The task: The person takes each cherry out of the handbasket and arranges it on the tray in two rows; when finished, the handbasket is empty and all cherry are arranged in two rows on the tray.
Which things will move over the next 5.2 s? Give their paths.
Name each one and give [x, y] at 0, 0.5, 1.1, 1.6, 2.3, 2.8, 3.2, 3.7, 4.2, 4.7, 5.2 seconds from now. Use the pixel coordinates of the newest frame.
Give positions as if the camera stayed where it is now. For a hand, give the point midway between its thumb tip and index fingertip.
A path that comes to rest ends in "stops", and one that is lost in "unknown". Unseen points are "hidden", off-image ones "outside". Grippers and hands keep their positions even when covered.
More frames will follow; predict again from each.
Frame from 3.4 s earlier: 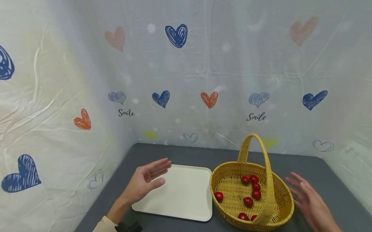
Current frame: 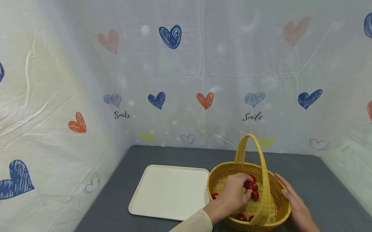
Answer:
red cherry: [248, 186] [248, 181] [209, 173] [186, 170] [198, 171] [205, 174] stops
left hand: [252, 187] [249, 181] [211, 173] [187, 171] [199, 172] [206, 175] [207, 176] [204, 172] [206, 175] [222, 189] [246, 210]

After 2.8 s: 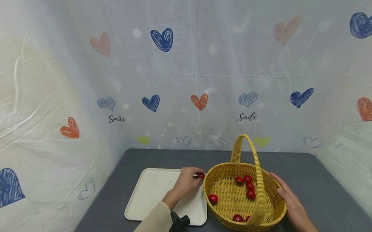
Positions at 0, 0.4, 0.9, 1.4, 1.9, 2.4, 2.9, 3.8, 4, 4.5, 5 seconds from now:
red cherry: [238, 218] [238, 218] [238, 218] [238, 218] [238, 218] [238, 218] [238, 215] [239, 209] [239, 208] [245, 198] [235, 191]
left hand: [202, 177] [203, 177] [200, 174] [202, 177] [218, 190] [242, 210] [242, 220] [239, 210] [239, 210] [246, 199] [236, 191]

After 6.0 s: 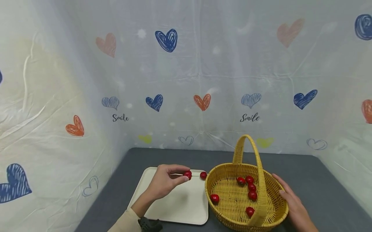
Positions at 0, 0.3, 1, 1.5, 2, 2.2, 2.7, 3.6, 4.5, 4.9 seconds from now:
red cherry: [250, 211] [250, 211] [250, 211] [250, 211] [250, 211] [250, 211] [250, 211] [250, 211] [250, 212] [252, 197]
left hand: [188, 176] [185, 173] [186, 173] [188, 175] [189, 174] [190, 175] [189, 172] [223, 183] [252, 213] [254, 200]

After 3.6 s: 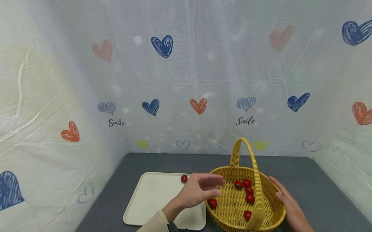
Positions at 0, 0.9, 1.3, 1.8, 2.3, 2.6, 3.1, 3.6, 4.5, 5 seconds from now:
red cherry: [248, 215] [248, 215] [249, 200] [244, 184] [214, 178] [195, 175] [168, 176] [163, 177] [168, 177] [169, 178]
left hand: [221, 186] [250, 217] [251, 203] [245, 185] [215, 179] [196, 176] [170, 178] [164, 180] [169, 178] [176, 177]

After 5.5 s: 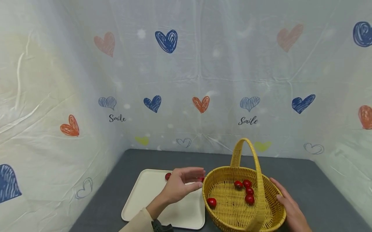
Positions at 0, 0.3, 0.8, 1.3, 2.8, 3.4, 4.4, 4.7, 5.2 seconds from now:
red cherry: [249, 200] [249, 200] [249, 200] [249, 200] [240, 203] [250, 200] [174, 177] [151, 173] [150, 174]
left hand: [202, 178] [221, 184] [250, 193] [253, 206] [245, 212] [251, 201] [175, 179] [152, 175] [151, 175]

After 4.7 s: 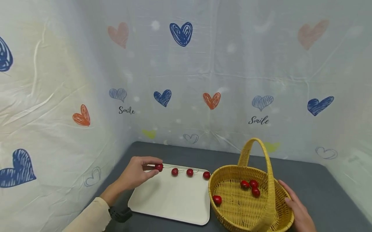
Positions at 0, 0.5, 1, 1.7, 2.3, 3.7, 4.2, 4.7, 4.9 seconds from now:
left hand: [160, 169] [158, 169] [159, 170] [156, 165] [179, 162] [245, 180] [250, 187] [248, 195] [246, 198]

